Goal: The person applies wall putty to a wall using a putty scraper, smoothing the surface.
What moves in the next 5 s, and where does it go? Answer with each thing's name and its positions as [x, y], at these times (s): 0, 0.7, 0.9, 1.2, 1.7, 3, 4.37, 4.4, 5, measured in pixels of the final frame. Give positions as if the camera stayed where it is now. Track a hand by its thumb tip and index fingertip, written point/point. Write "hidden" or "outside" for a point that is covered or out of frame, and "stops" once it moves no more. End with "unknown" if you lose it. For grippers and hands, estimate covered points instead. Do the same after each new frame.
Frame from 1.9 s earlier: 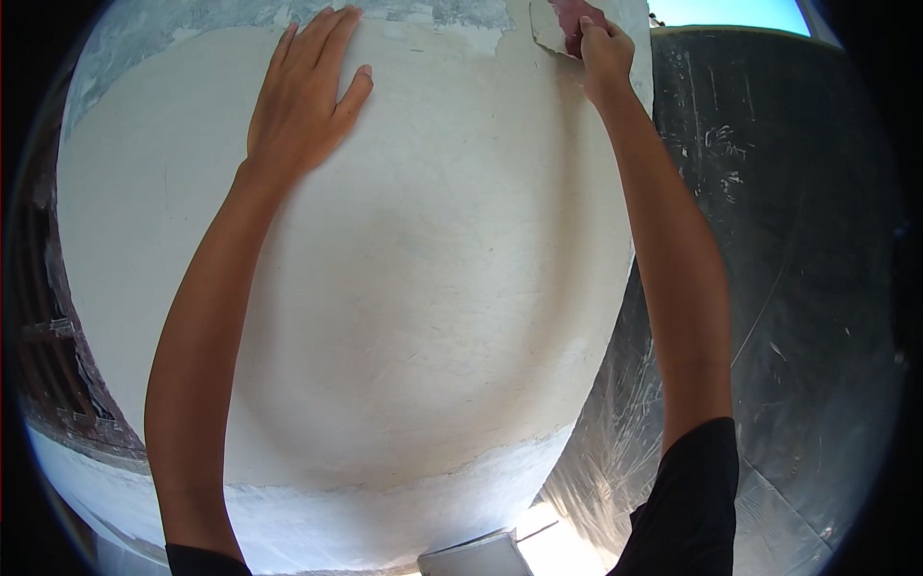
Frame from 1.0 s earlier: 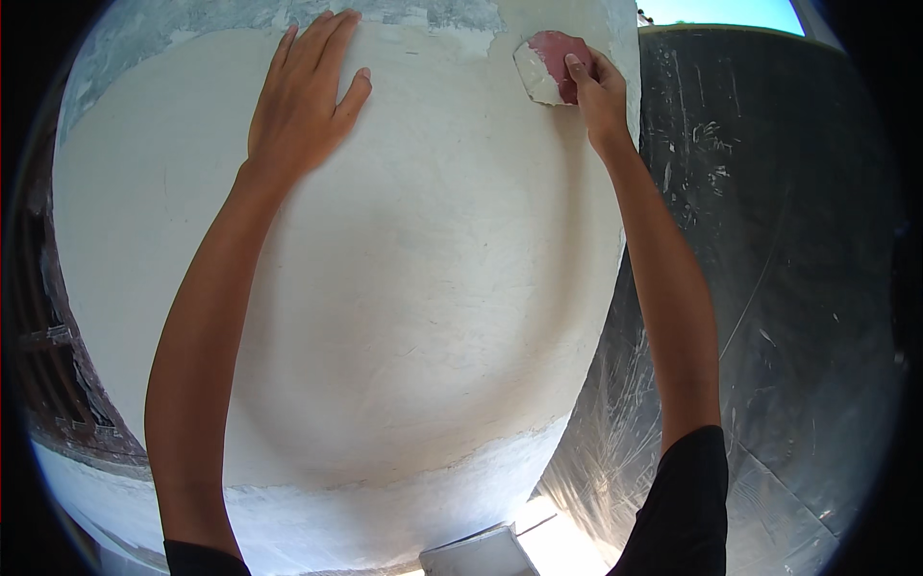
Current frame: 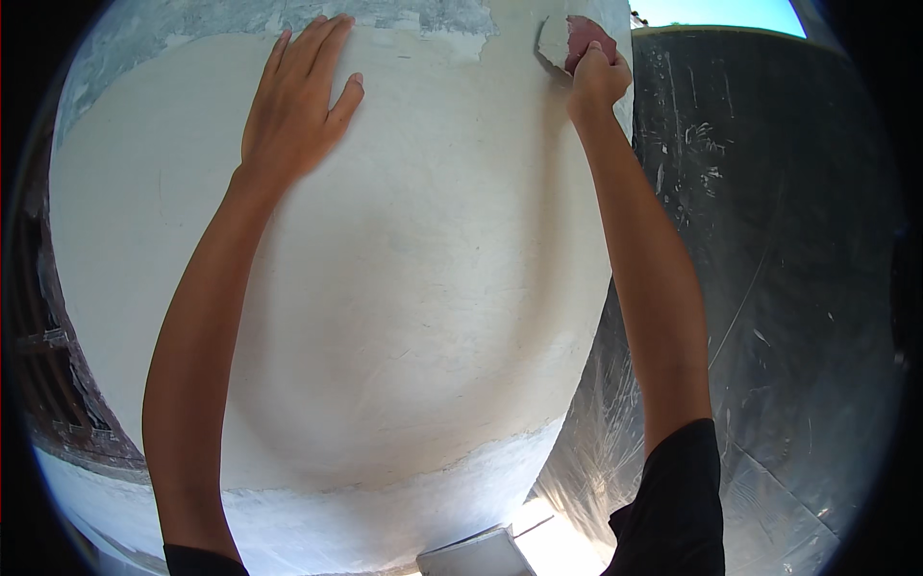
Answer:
red plastic putty scraper: [577, 45] [600, 85] [564, 85] [569, 67] [542, 67] [584, 366] outside outside outside
left hand: [350, 72]/[355, 18] [348, 75]/[362, 21] [341, 79]/[357, 25] [364, 107]/[382, 48] [379, 138]/[390, 76] [459, 355]/[472, 305] outside outside outside
right hand: [584, 40]/[587, 40] [612, 84]/[611, 83] [585, 85]/[591, 82] [590, 67]/[596, 62] [569, 64]/[574, 61] [603, 362]/[595, 355] outside outside outside

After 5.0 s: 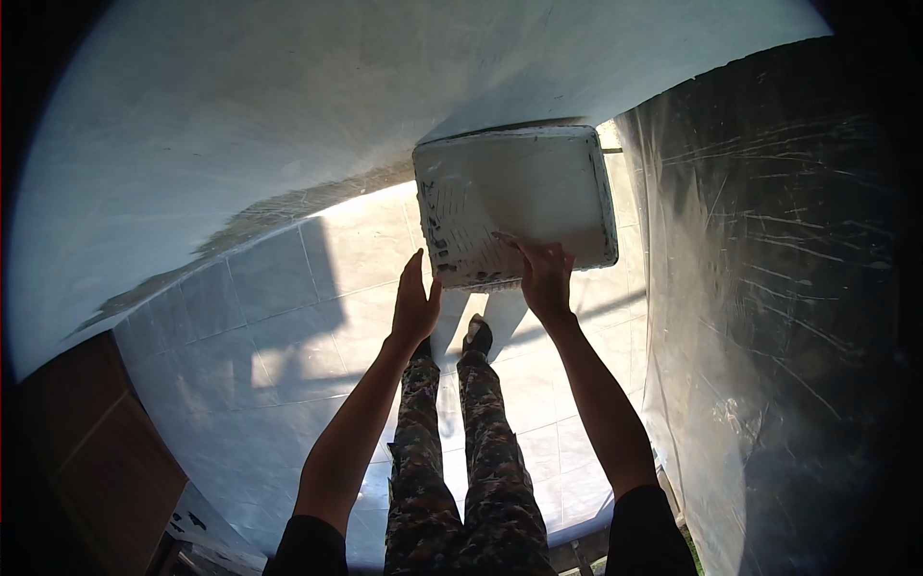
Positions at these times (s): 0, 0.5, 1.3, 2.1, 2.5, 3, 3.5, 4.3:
red plastic putty scraper: [516, 246] [508, 268] [506, 254] [738, 126] hidden hidden hidden hidden
left hand: [439, 280]/[420, 249] [440, 285]/[419, 256] [423, 294]/[402, 264] [402, 37]/outside unknown
right hand: [526, 254]/[516, 241] [522, 271]/[511, 262] [509, 236]/[503, 231] [796, 163]/[732, 76] unknown

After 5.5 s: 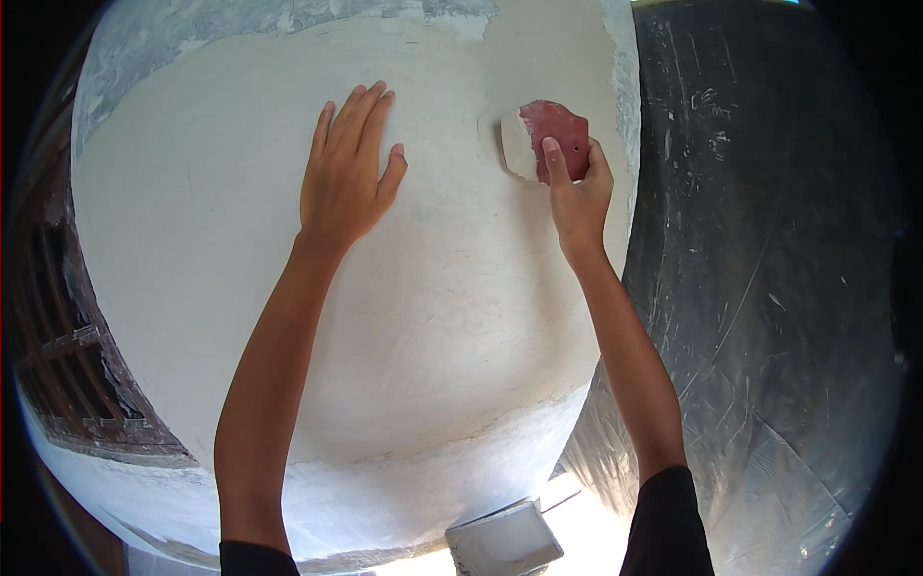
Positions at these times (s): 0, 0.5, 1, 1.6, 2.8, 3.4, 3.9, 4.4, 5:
red plastic putty scraper: [544, 141] [553, 114] [609, 145] [590, 144] [563, 117] [635, 145] [615, 153] [542, 144] [565, 144]
right hand: [547, 145]/[555, 138] [560, 108]/[575, 108] [622, 140]/[630, 144] [597, 139]/[605, 142] [580, 118]/[583, 113] [641, 141]/[646, 142] [622, 150]/[628, 149] [564, 142]/[575, 131] [585, 141]/[592, 136]

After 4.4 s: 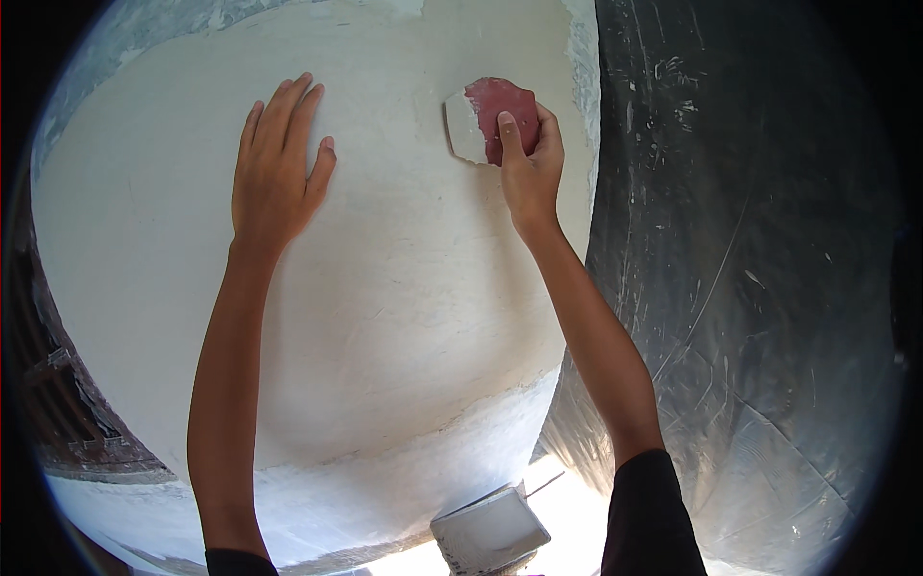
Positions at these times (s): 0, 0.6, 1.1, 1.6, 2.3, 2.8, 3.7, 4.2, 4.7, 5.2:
red plastic putty scraper: [490, 121] [515, 119] [582, 135] [554, 103] [522, 87] [452, 117] [465, 126] [552, 134] [593, 132] [477, 129]
right hand: [513, 117]/[526, 105] [536, 115]/[545, 109] [592, 132]/[593, 131] [566, 102]/[575, 102] [534, 84]/[541, 81] [474, 111]/[486, 98] [484, 125]/[498, 108] [566, 135]/[571, 129] [602, 131]/[610, 132] [494, 129]/[506, 113]

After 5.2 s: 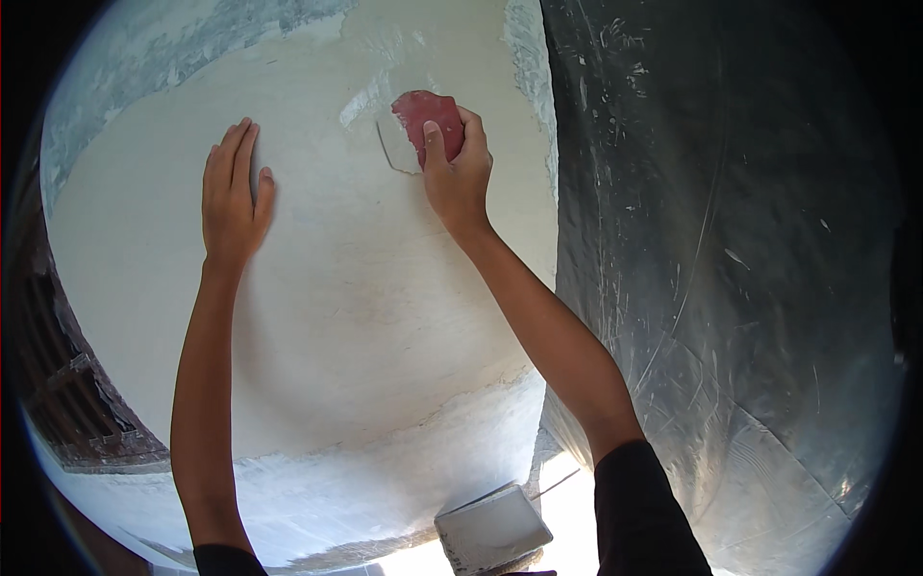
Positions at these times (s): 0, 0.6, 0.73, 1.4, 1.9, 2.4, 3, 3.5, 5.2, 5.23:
red plastic putty scraper: [420, 131] [431, 121] [381, 121] [551, 201] [535, 320] [507, 445] [516, 527] [519, 544] stops
left hand: [257, 170]/[254, 125] [266, 169]/[262, 124] [268, 174]/[260, 128] [317, 220]/[307, 174] [341, 301]/[340, 259] [366, 428]/[367, 403] [431, 522]/[428, 504] [451, 567]/[443, 553] outside/[444, 573] outside/[444, 573]
right hand: [433, 128]/[449, 111] [442, 117]/[453, 107] [399, 114]/[414, 96] [565, 201]/[567, 198] [548, 318]/[546, 311] [519, 446]/[518, 440] [526, 526]/[526, 522] [525, 541]/[528, 536] [523, 544]/[517, 542] [523, 544]/[517, 542]

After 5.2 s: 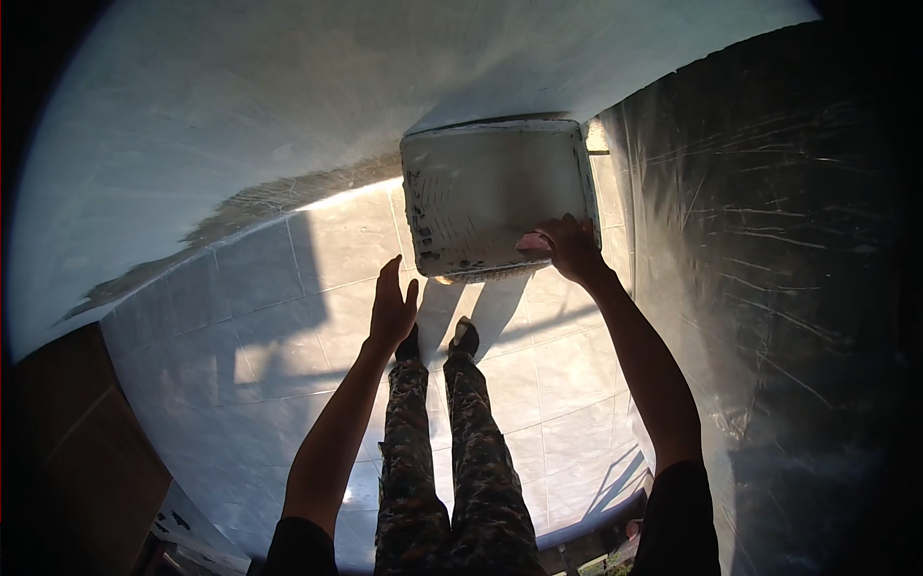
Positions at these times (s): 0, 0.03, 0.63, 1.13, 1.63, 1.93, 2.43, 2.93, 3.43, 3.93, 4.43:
red plastic putty scraper: [537, 243] [536, 243] [555, 231] [587, 232] [844, 115] hidden hidden hidden hidden hidden hidden
right hand: [545, 240]/[534, 230] [544, 240]/[533, 230] [563, 222]/[553, 215] [619, 226]/[587, 207] [871, 188]/[844, 109] unknown

